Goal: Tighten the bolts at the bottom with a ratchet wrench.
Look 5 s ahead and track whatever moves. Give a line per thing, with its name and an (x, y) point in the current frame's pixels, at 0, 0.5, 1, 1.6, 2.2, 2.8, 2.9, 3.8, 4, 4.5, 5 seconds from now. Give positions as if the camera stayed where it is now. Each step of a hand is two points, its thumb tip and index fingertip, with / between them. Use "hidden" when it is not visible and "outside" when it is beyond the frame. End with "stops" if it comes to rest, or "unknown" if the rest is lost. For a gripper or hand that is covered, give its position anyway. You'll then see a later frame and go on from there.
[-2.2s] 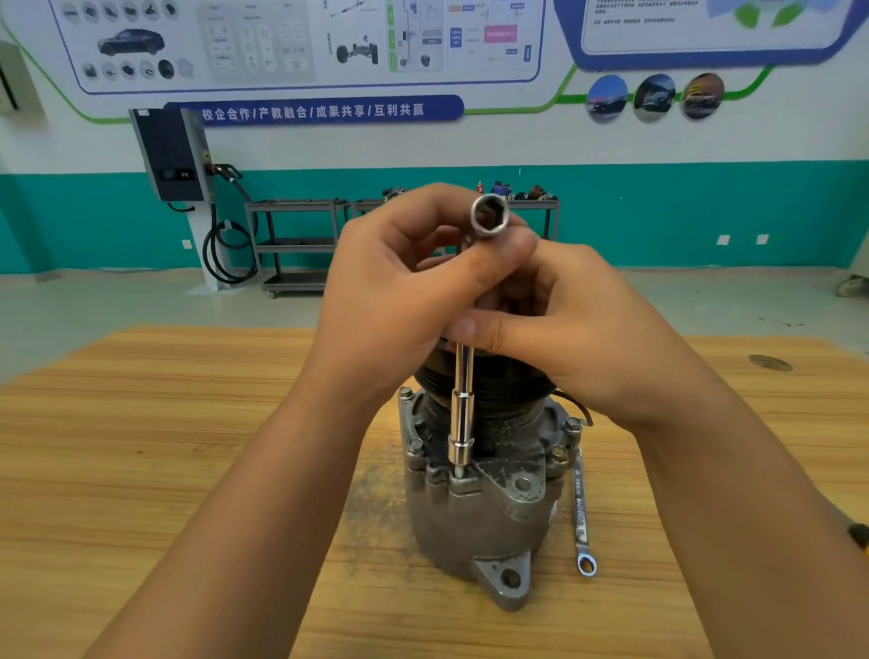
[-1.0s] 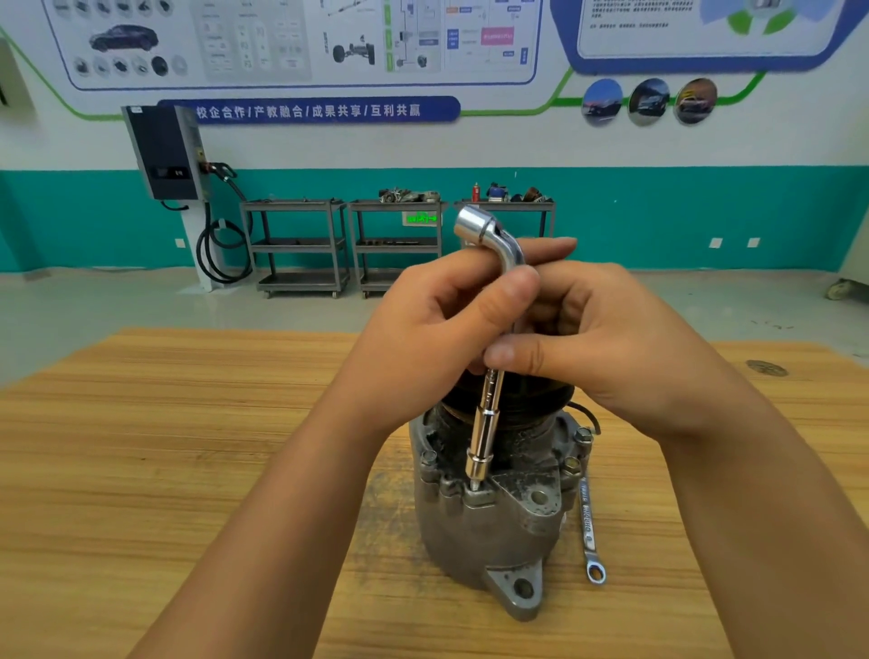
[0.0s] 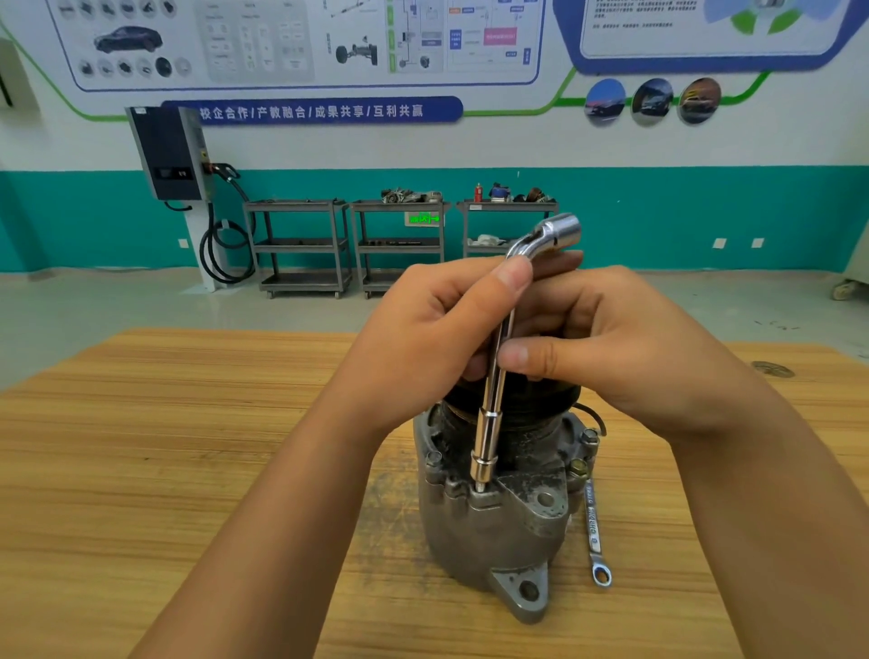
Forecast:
left hand: (527, 253)/(563, 332) (543, 277)/(573, 216) (519, 271)/(554, 228) (531, 276)/(564, 223) (523, 263)/(562, 224) (493, 236)/(505, 333) (504, 222)/(521, 316) (524, 281)/(543, 280) (502, 270)/(550, 278) (516, 299)/(518, 291) (513, 288)/(539, 298)
right hand: (493, 360)/(465, 339) (473, 371)/(461, 339) (490, 359)/(461, 334) (482, 364)/(464, 333) (468, 374)/(463, 337) (484, 371)/(467, 350) (480, 376)/(462, 342) (489, 365)/(464, 332) (491, 358)/(461, 334) (473, 381)/(460, 339) (475, 381)/(462, 343)

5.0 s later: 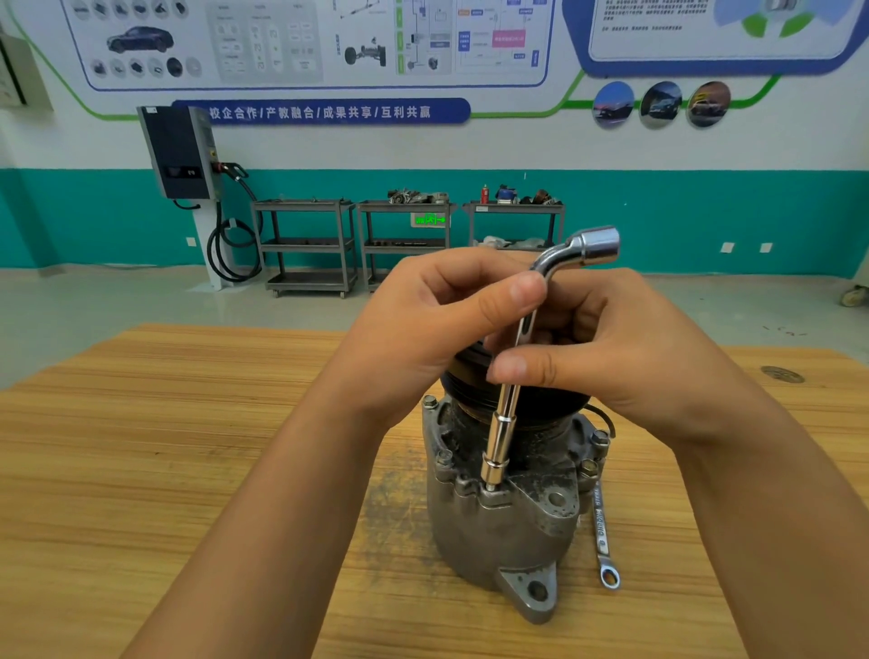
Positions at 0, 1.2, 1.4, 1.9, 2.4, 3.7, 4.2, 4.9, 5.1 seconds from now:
left hand: (529, 287)/(555, 297) (548, 312)/(548, 297) (531, 291)/(556, 291) (516, 262)/(566, 275) (501, 300)/(536, 285) (532, 304)/(533, 301) (501, 273)/(538, 293) (535, 291)/(558, 273) (537, 283)/(565, 281)
right hand: (490, 379)/(478, 341) (472, 376)/(472, 332) (483, 376)/(467, 322) (506, 361)/(487, 336) (491, 372)/(479, 336) (485, 378)/(481, 338) (504, 360)/(473, 331) (491, 375)/(492, 344) (492, 376)/(488, 344)

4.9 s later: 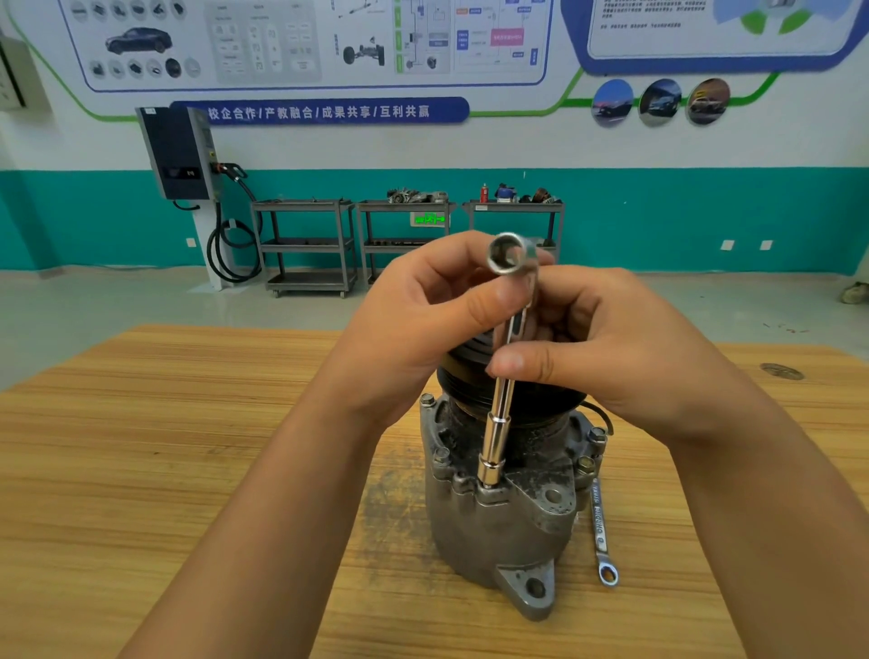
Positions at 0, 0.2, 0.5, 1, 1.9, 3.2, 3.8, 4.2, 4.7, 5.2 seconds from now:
left hand: (529, 288)/(552, 270) (531, 279)/(559, 277) (524, 276)/(558, 287) (543, 291)/(564, 278) (524, 280)/(575, 303) (502, 251)/(566, 303) (508, 235)/(569, 252) (526, 281)/(566, 267) (499, 275)/(561, 285) (530, 297)/(557, 301)
right hand: (486, 372)/(487, 342) (487, 373)/(483, 342) (503, 355)/(474, 334) (475, 380)/(462, 323) (498, 362)/(476, 325) (498, 367)/(469, 337) (474, 380)/(462, 330) (472, 383)/(463, 338) (490, 375)/(474, 352) (465, 384)/(464, 340)

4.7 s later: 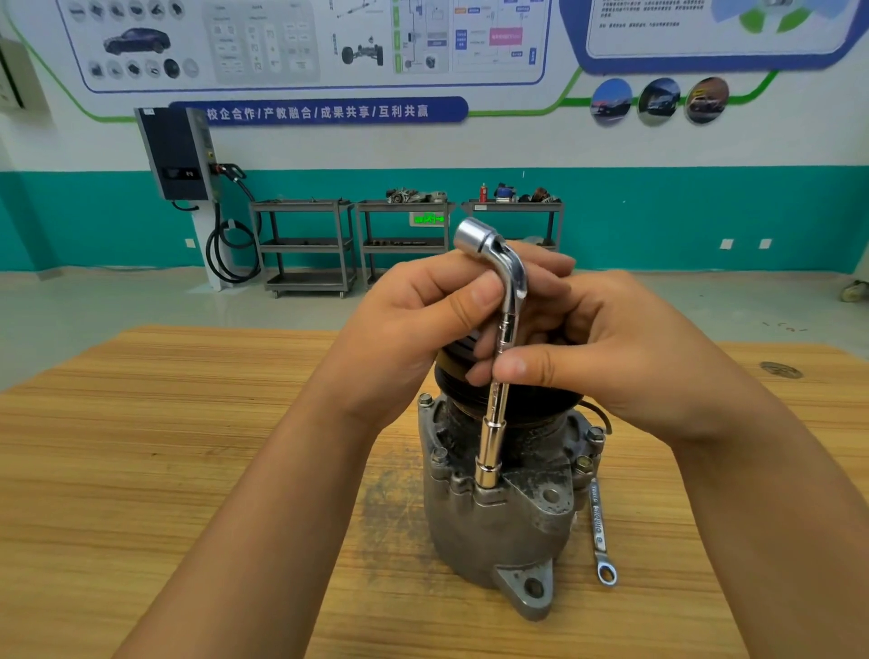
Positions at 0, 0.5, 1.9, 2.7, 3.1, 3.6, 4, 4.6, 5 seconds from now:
left hand: (495, 274)/(557, 284) (526, 296)/(553, 300) (522, 287)/(541, 292) (506, 266)/(552, 280) (477, 269)/(507, 280) (536, 287)/(551, 269) (520, 260)/(565, 276) (543, 287)/(564, 286) (532, 297)/(560, 299)
right hand: (486, 374)/(471, 352) (462, 384)/(461, 339) (478, 392)/(479, 354) (485, 369)/(473, 350) (457, 368)/(520, 364) (457, 365)/(475, 355) (491, 361)/(455, 334) (468, 372)/(452, 330) (466, 367)/(446, 311)

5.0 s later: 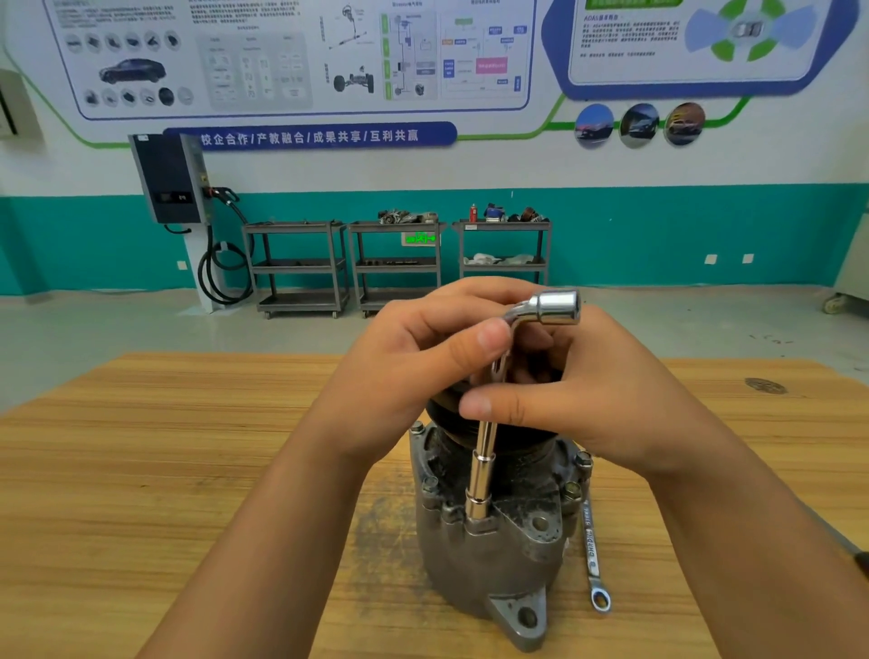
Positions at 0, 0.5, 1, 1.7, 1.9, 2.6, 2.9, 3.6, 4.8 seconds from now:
left hand: (514, 332)/(541, 333) (507, 307)/(548, 300) (516, 359)/(518, 334) (515, 314)/(541, 311) (503, 302)/(544, 313) (522, 336)/(546, 334) (504, 322)/(550, 323) (483, 276)/(521, 288) (424, 241)/(495, 297)
right hand: (453, 400)/(434, 343) (473, 393)/(457, 375) (457, 421)/(444, 360) (476, 410)/(464, 385) (465, 414)/(476, 392) (479, 401)/(450, 372) (475, 395)/(438, 327) (472, 410)/(466, 382) (476, 403)/(475, 362)

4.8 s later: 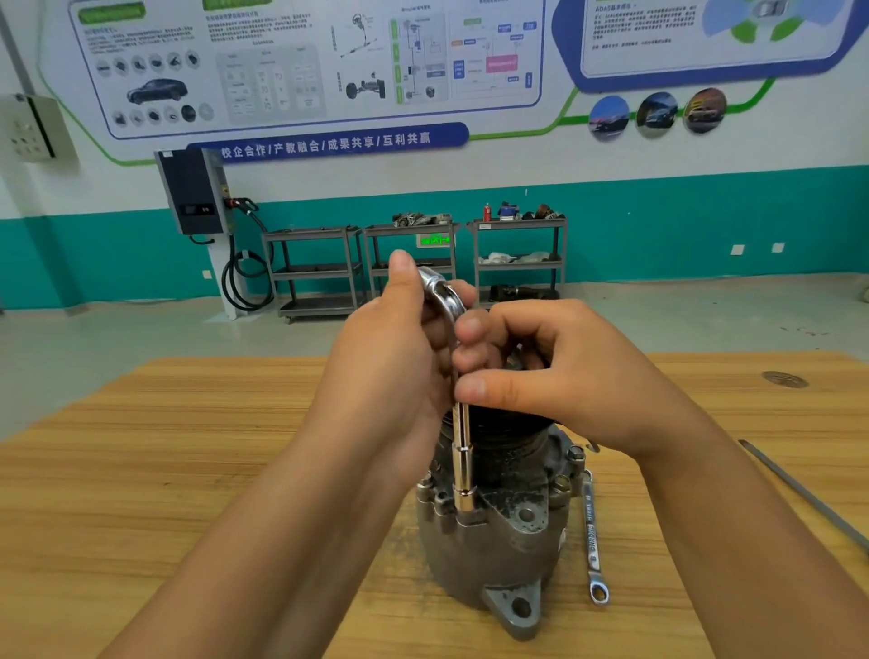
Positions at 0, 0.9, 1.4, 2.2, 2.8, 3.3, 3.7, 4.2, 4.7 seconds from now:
chrome L-shaped socket wrench: (460, 380) (443, 343) (514, 260) (518, 269) (654, 335) (622, 406) (602, 431) (597, 423) (588, 422)
grey metal compressor with black pulley: (494, 482) (502, 478) (496, 475) (481, 490) (496, 540) (493, 581) (491, 554) (490, 555) (496, 543)
left hand: (407, 245)/(475, 296) (429, 145)/(440, 233) (402, 322)/(415, 299) (507, 582)/(416, 433) (572, 594)/(438, 519) (557, 623)/(397, 443) (539, 611)/(379, 429) (551, 613)/(390, 444) (527, 614)/(408, 460)
right hand: (452, 397)/(461, 360) (468, 368)/(465, 371) (507, 282)/(498, 318) (515, 272)/(510, 322) (627, 364)/(595, 382) (583, 438)/(566, 419) (565, 447)/(560, 428) (585, 368)/(559, 361) (542, 396)/(570, 378)

